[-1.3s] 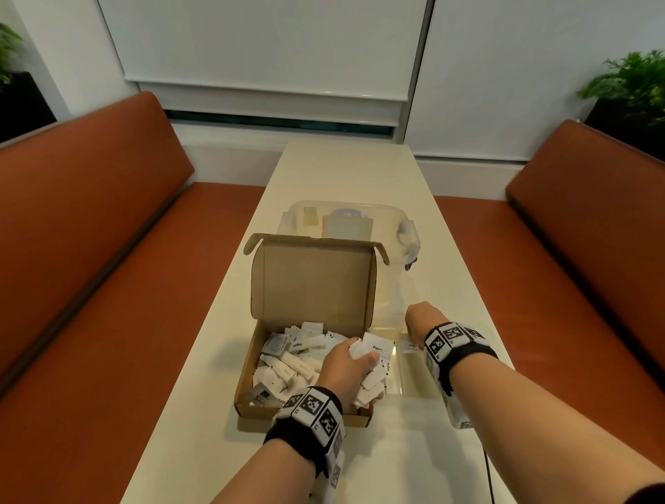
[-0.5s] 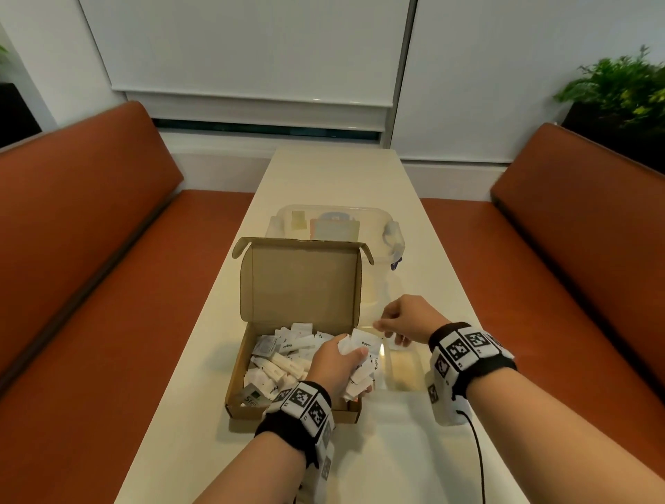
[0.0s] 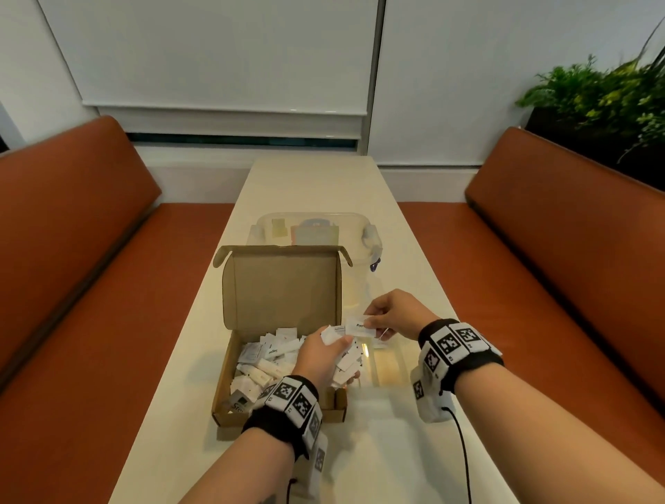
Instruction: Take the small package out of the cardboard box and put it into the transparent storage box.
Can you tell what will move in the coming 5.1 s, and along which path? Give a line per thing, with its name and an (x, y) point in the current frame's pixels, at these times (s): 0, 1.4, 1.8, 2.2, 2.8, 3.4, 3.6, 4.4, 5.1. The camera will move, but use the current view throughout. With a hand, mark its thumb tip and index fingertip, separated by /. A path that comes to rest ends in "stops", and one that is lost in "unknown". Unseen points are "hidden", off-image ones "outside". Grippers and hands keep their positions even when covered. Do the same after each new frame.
bunch of small white packets: (346, 360) (328, 360) (327, 362) (331, 358) (350, 359) (384, 362) (385, 358) (389, 365) (374, 366)
white packet with black print: (361, 327) (381, 340) stops
white and green Stevia packet: hidden (323, 337) (323, 338) (326, 334) (372, 325) (415, 348) (412, 343) (451, 358) hidden
left hand: (351, 336)/(347, 339) (330, 341)/(331, 343) (331, 341)/(330, 342) (334, 337)/(335, 336) (350, 339)/(353, 341) (397, 348)/(396, 345) (393, 342)/(392, 337) (396, 350)/(395, 346) (380, 350)/(380, 347)
right hand: (363, 321)/(363, 321) (393, 321)/(389, 325) (395, 323)/(391, 325) (355, 322)/(360, 328) (376, 319)/(377, 321) (406, 330)/(406, 331) (409, 334)/(413, 337) (463, 357)/(451, 351) (449, 356)/(443, 358)

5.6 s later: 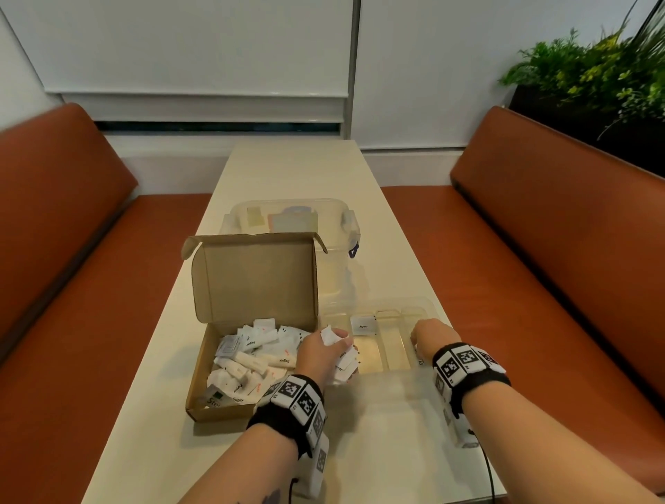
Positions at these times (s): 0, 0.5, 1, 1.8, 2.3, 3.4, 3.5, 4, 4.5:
bunch of small white packets: (344, 356) (335, 350) (329, 348) (326, 339) (322, 339) (327, 341) stops
white packet with black print: hidden hidden hidden (336, 315) (337, 309) (332, 310) (332, 310) (335, 308) (348, 301)
left hand: (351, 341)/(349, 338) (331, 315)/(338, 327) (321, 324)/(323, 325) (330, 336)/(323, 319) (309, 318)/(319, 324) (321, 322)/(335, 320) (323, 322)/(336, 322) (324, 318)/(337, 322) (322, 320)/(332, 320)
right hand: (428, 339)/(417, 342) (327, 324)/(342, 325) (335, 327)/(335, 317) (336, 322)/(344, 320) (341, 319)/(353, 315) (336, 322)/(345, 319) (335, 323)/(342, 321) (329, 325)/(329, 320) (347, 314)/(362, 314)

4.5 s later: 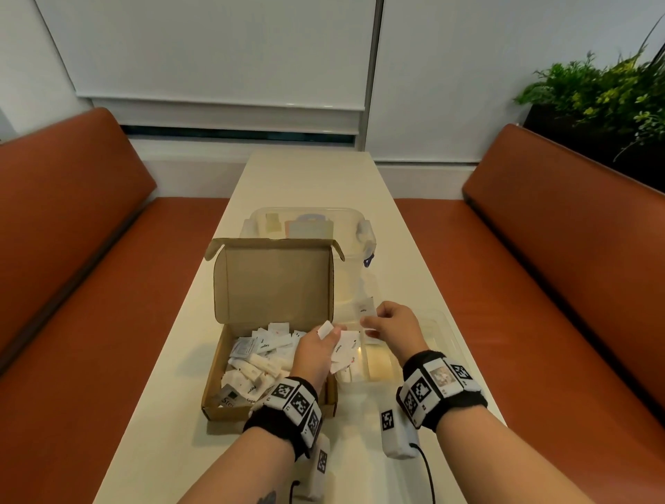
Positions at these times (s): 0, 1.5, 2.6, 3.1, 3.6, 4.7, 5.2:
bunch of small white packets: (342, 349) (342, 364) (346, 342) (351, 348) (341, 346) stops
white packet with black print: (363, 309) (374, 335) hidden hidden (373, 336) hidden hidden
small white packet: hidden hidden hidden (361, 335) (386, 321) (373, 341) hidden
left hand: (337, 327)/(346, 327) (336, 341)/(346, 341) (340, 322)/(341, 320) (348, 335)/(347, 325) (336, 340)/(332, 329) (335, 345)/(327, 328) (343, 340)/(325, 325)
right hand: (362, 322)/(377, 322) (382, 315)/(377, 318) (344, 350)/(353, 335) (361, 340)/(362, 331) (393, 320)/(392, 312) (373, 328)/(374, 324) (347, 331)/(351, 325)

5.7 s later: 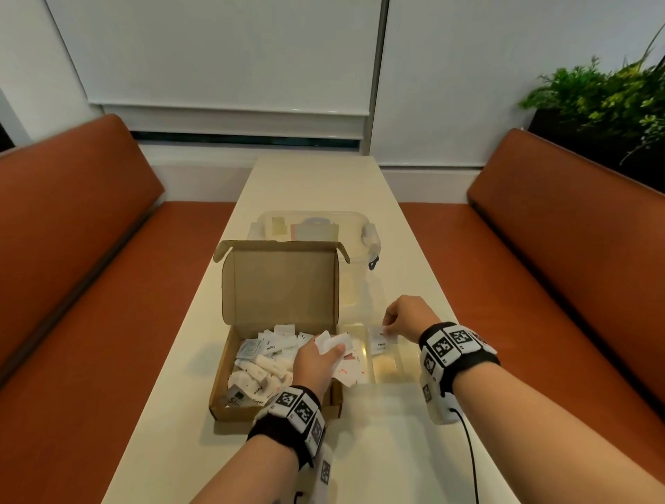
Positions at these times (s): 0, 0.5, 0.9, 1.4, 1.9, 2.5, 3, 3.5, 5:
white packet with dotted edge: hidden hidden (340, 346) (342, 344) (370, 344) (379, 361) (373, 361) (383, 343) hidden
white packet with red print: (348, 372) (349, 378) (349, 379) (345, 376) (357, 377) (356, 383) (356, 386) (355, 387) (354, 360)
left hand: (341, 344)/(327, 334) (340, 348)/(327, 335) (340, 348)/(327, 334) (344, 347)/(333, 337) (361, 360)/(354, 347) (359, 363)/(353, 352) (358, 364)/(353, 353) (359, 368)/(353, 355) (350, 341)/(345, 333)
right hand: (385, 329)/(384, 327) (388, 329)/(386, 327) (388, 330)/(385, 332) (347, 330)/(350, 332) (380, 336)/(376, 335) (384, 347)/(380, 345) (378, 350)/(375, 348) (394, 338)/(391, 336) (350, 359)/(362, 346)

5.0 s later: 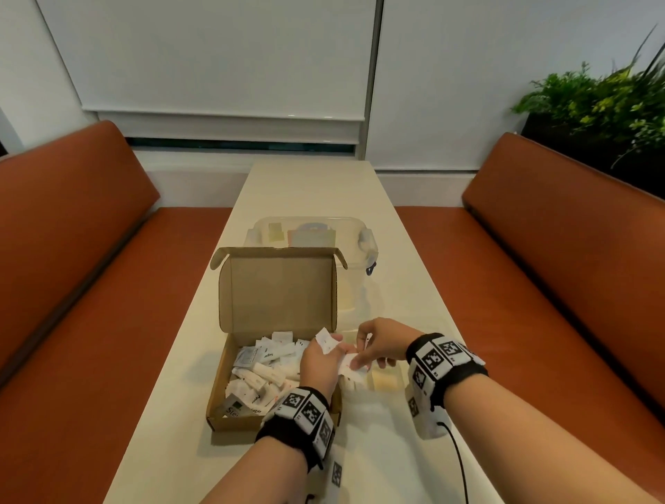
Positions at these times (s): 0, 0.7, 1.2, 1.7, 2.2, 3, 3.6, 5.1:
bunch of small white packets: (341, 354) (351, 357) (354, 358) (354, 358) (355, 358) (353, 357) (341, 348) (339, 353)
white packet with red print: (353, 367) (372, 353) (387, 335) (402, 338) (400, 337) hidden hidden hidden
white packet with black print: hidden hidden (367, 365) (368, 365) (367, 365) (366, 362) (385, 350) (380, 351)
left hand: (348, 347)/(344, 339) (358, 360)/(360, 350) (356, 361)/(359, 351) (357, 362)/(360, 351) (357, 361)/(361, 352) (354, 358)/(358, 349) (359, 353)/(357, 347) (339, 337)/(352, 348)
right hand: (349, 366)/(360, 352) (376, 354)/(378, 339) (392, 329)/(392, 324) (405, 320)/(401, 322) (407, 318)/(401, 324) (383, 323)/(389, 327) (398, 344)/(395, 338) (355, 343)/(367, 344)

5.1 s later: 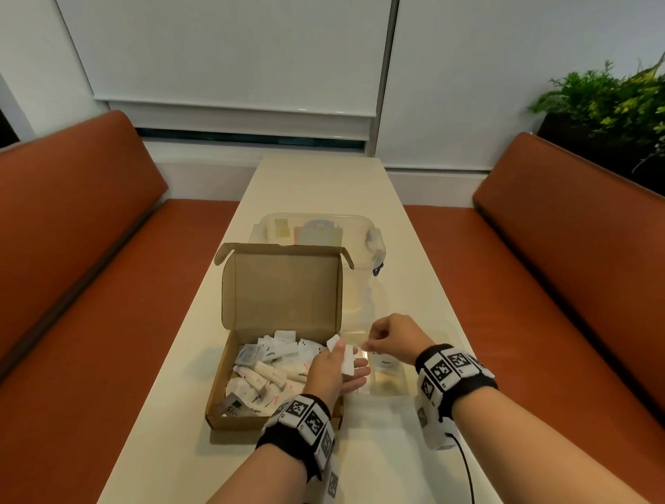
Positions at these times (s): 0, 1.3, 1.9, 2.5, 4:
small white packet: hidden (423, 333) (404, 343) hidden hidden
left hand: (343, 339)/(356, 351) (356, 354)/(362, 350) (357, 357)/(363, 354) (373, 367)/(362, 359) (334, 356)/(336, 352)
right hand: (359, 345)/(371, 346) (427, 324)/(423, 329) (415, 329)/(411, 333) (381, 328)/(381, 331) (398, 344)/(393, 346)

